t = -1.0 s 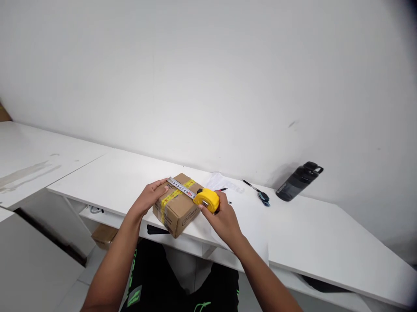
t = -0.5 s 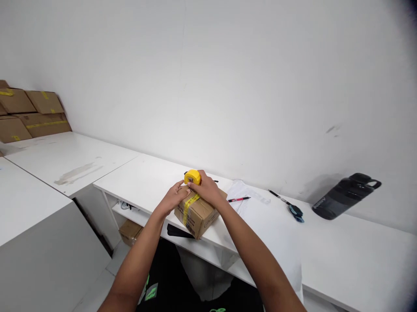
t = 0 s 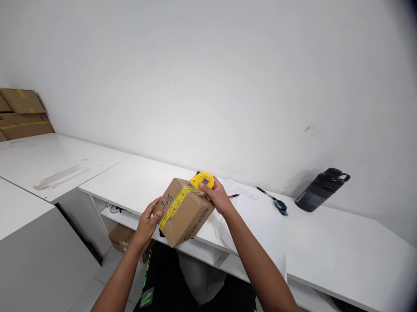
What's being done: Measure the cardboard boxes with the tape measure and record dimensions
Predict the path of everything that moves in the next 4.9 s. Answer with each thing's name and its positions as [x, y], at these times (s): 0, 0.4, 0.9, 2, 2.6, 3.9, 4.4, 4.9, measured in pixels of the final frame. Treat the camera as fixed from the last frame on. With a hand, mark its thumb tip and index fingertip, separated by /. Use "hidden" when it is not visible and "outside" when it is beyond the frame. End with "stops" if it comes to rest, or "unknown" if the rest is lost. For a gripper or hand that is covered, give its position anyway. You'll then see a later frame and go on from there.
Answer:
small cardboard box with yellow tape: [183, 212] [180, 214] [182, 214] [183, 214] [188, 200] [192, 170] stops
yellow tape measure: [203, 181] [178, 183] [174, 182] [174, 182] [253, 242] [206, 211] [206, 202] [212, 184]
left hand: [160, 210]/[158, 199] [158, 193]/[162, 186] [173, 198]/[164, 184] [171, 192]/[165, 184] [177, 191]/[174, 182] [184, 161]/[181, 157] stops
right hand: [202, 183]/[204, 180] [175, 191]/[177, 179] [171, 189]/[174, 179] [173, 191]/[174, 180] [264, 245]/[250, 241] [206, 210]/[204, 228] [214, 202]/[194, 203] [219, 179]/[207, 187]

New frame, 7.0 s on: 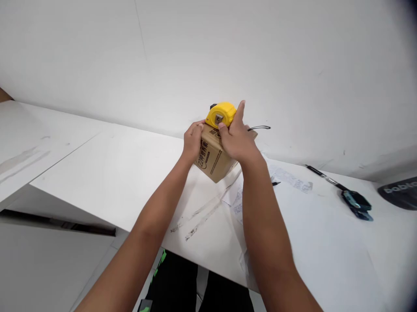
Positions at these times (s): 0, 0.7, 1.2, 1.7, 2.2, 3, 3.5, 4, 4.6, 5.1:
small cardboard box with yellow tape: [216, 156] [222, 167] [227, 169] [230, 168] [232, 162] [233, 160] [231, 159] [227, 161] [222, 168] [224, 177]
yellow tape measure: [222, 115] [218, 121] [226, 123] [232, 121] [255, 129] [274, 135] [286, 142] [270, 135] [225, 122] [231, 123]
left hand: [201, 125]/[207, 124] [215, 129]/[204, 137] [229, 150]/[222, 136] [229, 143]/[226, 132] [226, 144]/[223, 130] [229, 143]/[222, 130] [229, 140]/[219, 130] [226, 137]/[216, 128] [226, 138]/[215, 127] [231, 139]/[225, 132]
right hand: [220, 124]/[232, 103] [223, 133]/[224, 109] [235, 133]/[233, 106] [226, 131]/[233, 117] [251, 139]/[252, 119] [277, 144]/[275, 133] [290, 151]/[289, 141] [275, 144]/[271, 135] [231, 131]/[228, 118] [232, 129]/[238, 117]

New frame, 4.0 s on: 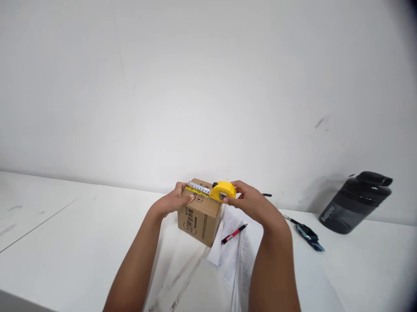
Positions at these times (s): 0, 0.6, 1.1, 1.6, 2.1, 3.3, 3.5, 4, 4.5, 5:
small cardboard box with yellow tape: [201, 213] [197, 221] [198, 229] [197, 232] [200, 235] [203, 224] [203, 224] [203, 227] [211, 235] [193, 221]
yellow tape measure: [223, 192] [193, 184] [197, 185] [191, 190] [194, 193] [221, 230] [220, 228] [214, 215] [207, 195] [236, 182]
left hand: [196, 195]/[191, 187] [195, 196]/[189, 186] [197, 197]/[196, 190] [197, 208]/[191, 196] [196, 213]/[196, 197] [198, 210]/[197, 194] [197, 210]/[197, 194] [197, 210]/[197, 194] [199, 212]/[201, 200] [173, 205]/[177, 191]
right hand: [227, 198]/[226, 191] [198, 191]/[195, 181] [198, 189]/[201, 180] [191, 196]/[192, 180] [195, 197]/[196, 181] [216, 234]/[219, 223] [216, 230]/[219, 222] [210, 217]/[213, 207] [196, 199]/[199, 184] [229, 187]/[239, 167]

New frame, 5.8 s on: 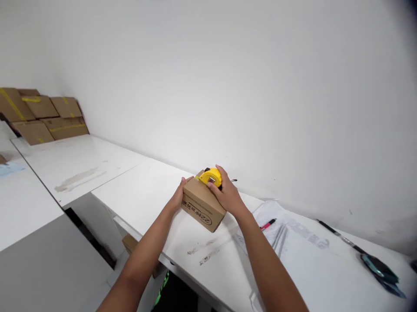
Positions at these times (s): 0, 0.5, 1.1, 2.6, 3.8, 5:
small cardboard box with yellow tape: [204, 204] [202, 207] [204, 201] [206, 193] [208, 195] [208, 195]
yellow tape measure: [211, 178] [195, 177] [237, 200] [236, 228] hidden [260, 247]
red and black pen: [267, 224] [267, 224] [267, 224] [267, 224] [340, 272] [313, 290]
left hand: [184, 178]/[196, 179] [190, 187]/[188, 175] [190, 186]/[193, 177] [197, 190]/[188, 173] unknown
right hand: [210, 182]/[215, 165] [193, 183]/[197, 165] [236, 210]/[235, 188] [229, 236]/[244, 212] [327, 243]/[314, 250] [284, 267]/[290, 288]

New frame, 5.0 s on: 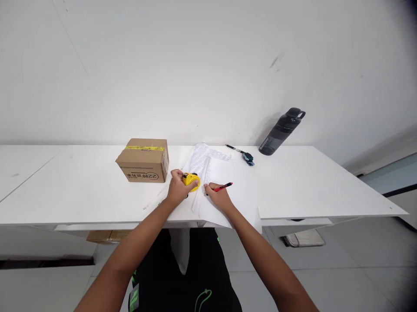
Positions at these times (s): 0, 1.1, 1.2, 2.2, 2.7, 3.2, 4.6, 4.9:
small cardboard box with yellow tape: [144, 160] [144, 160] [144, 160] [144, 160] [144, 160] [144, 160] [146, 169] [146, 170]
yellow tape measure: [192, 182] [192, 184] [192, 184] [190, 183] [190, 187] [183, 197] [179, 152] [172, 160]
red and black pen: [220, 188] [221, 188] [220, 187] [222, 188] [197, 177] stops
left hand: [196, 182]/[182, 174] [195, 180]/[193, 169] [195, 180]/[193, 169] [194, 181]/[191, 171] [194, 190]/[194, 174] [162, 210]/[161, 180] [126, 150]/[124, 157] [127, 149]/[125, 156]
right hand: [205, 185]/[210, 194] [208, 185]/[215, 194] [208, 184]/[215, 194] [210, 183]/[212, 192] [207, 185]/[212, 175] [177, 205]/[182, 184] [192, 128]/[191, 128] [181, 143]/[182, 140]

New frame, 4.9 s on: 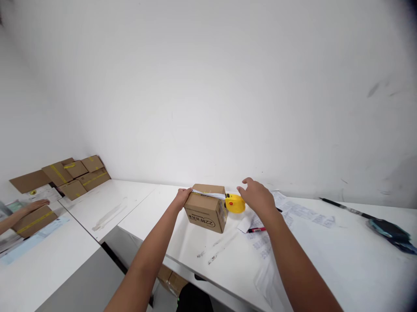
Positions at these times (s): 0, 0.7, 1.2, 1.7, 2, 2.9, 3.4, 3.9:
yellow tape measure: [235, 204] [233, 204] [232, 199] [229, 182] [224, 193] [227, 193] [220, 200] [212, 216]
left hand: [194, 187]/[192, 193] [193, 187]/[190, 192] [192, 188]/[188, 192] [193, 188]/[187, 191] [193, 188]/[188, 192] [193, 189]/[189, 195] [191, 186]/[190, 193] [207, 177]/[206, 182]
right hand: [241, 187]/[243, 184] [231, 190]/[235, 198] [231, 188]/[233, 196] [228, 187]/[234, 179] [225, 200]/[219, 184] [230, 199]/[225, 188] [219, 209]/[213, 192] [207, 220]/[206, 207]

